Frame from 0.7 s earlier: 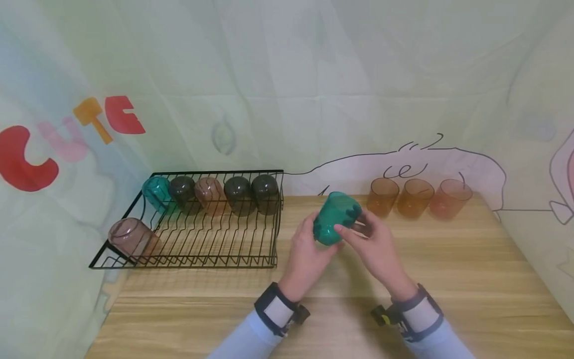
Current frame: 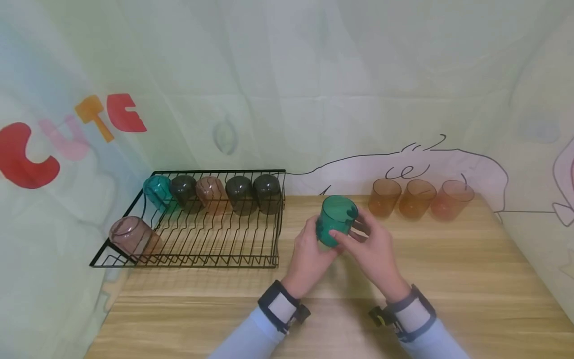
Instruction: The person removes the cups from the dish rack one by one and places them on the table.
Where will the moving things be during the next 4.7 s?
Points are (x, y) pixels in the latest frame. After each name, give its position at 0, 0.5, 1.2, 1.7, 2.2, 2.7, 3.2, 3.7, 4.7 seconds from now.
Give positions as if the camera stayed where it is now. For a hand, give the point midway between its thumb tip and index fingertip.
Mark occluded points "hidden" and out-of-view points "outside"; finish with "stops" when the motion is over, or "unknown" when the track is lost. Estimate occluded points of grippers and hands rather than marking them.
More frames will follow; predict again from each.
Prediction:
teal translucent cup: (336, 220) (339, 208) (348, 202) (351, 199) stops
left hand: (322, 227) (317, 227) (314, 228) (317, 228) (313, 221) (245, 196) (194, 199) (161, 208) (141, 223)
right hand: (328, 218) (331, 208) (340, 199) (344, 198) (346, 208) (343, 213) (335, 226) (330, 230) (326, 235)

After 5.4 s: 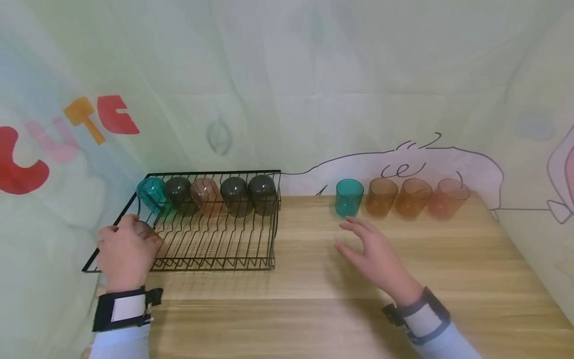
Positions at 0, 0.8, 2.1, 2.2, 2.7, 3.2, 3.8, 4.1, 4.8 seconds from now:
pink translucent cup: (139, 235) (171, 211) (305, 215) (310, 214) (322, 215) (328, 217) (329, 219) (328, 220) (325, 216)
left hand: (138, 227) (160, 204) (289, 214) (293, 215) (306, 217) (314, 221) (320, 227) (319, 229) (306, 224)
right hand: (326, 233) (332, 228) (321, 232) (321, 231) (327, 224) (334, 213) (327, 215) (322, 218) (319, 215)

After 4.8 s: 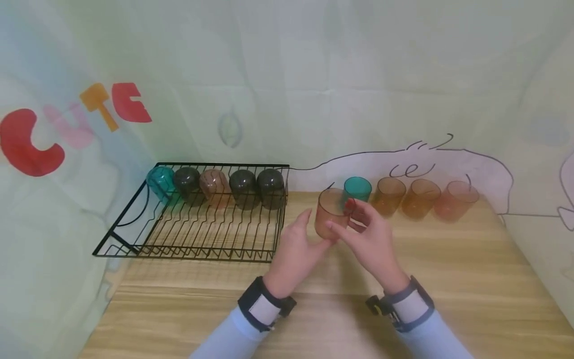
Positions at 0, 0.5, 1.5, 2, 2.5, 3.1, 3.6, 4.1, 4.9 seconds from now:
pink translucent cup: (333, 213) (329, 209) (320, 196) (323, 195) stops
left hand: (313, 221) (280, 205) (272, 208) (271, 211) (268, 211) (255, 194) (262, 185) (273, 188) (264, 194)
right hand: (326, 212) (322, 203) (312, 194) (314, 194) (313, 202) (323, 220) (335, 224) stops

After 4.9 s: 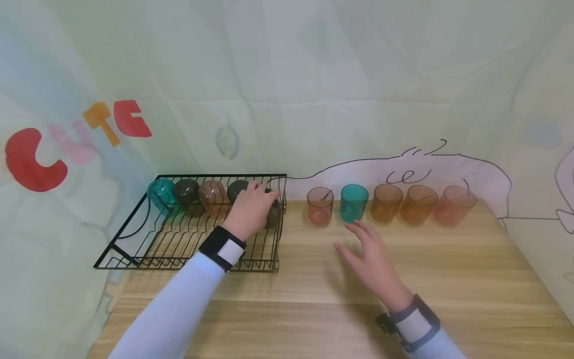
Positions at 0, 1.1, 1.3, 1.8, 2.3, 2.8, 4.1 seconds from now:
dark gray translucent cup: (269, 207) (262, 194) (274, 195) (312, 206) (329, 218) (331, 223) (338, 230)
left hand: (261, 203) (248, 193) (257, 197) (293, 212) (312, 223) (319, 230) (323, 238)
right hand: (329, 232) (331, 228) (331, 226) (331, 222) (332, 219) (325, 218) (327, 225)

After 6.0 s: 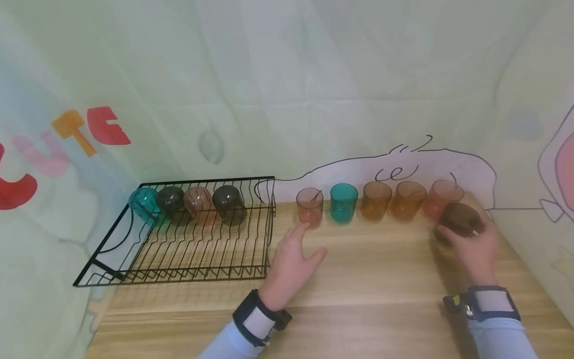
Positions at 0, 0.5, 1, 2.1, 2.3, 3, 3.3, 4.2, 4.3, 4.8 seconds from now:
dark gray translucent cup: (229, 204) (229, 204) (229, 204) (229, 204) (231, 205) (233, 211) (233, 215) (254, 199) (259, 200) (300, 213)
left hand: (307, 233) (274, 214) (239, 203) (228, 199) (226, 202) (226, 204) (225, 206) (240, 195) (245, 197) (279, 213)
right hand: (446, 220) (454, 221) (396, 204) (314, 248) (313, 248) (311, 251) (311, 251) (319, 237) stops

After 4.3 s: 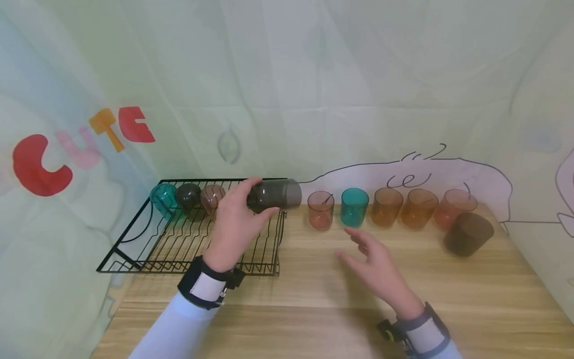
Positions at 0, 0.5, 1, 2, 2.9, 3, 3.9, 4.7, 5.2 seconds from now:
dark gray translucent cup: (274, 195) (313, 209) (326, 226) (331, 232) (339, 237) (345, 236) (421, 229) (430, 232) (430, 232)
left hand: (260, 195) (291, 212) (305, 228) (318, 240) (327, 244) (326, 244) (316, 238) (317, 239) (303, 228)
right hand: (329, 236) (331, 234) (333, 232) (328, 229) (335, 230) (340, 229) (411, 226) (420, 228) (426, 229)

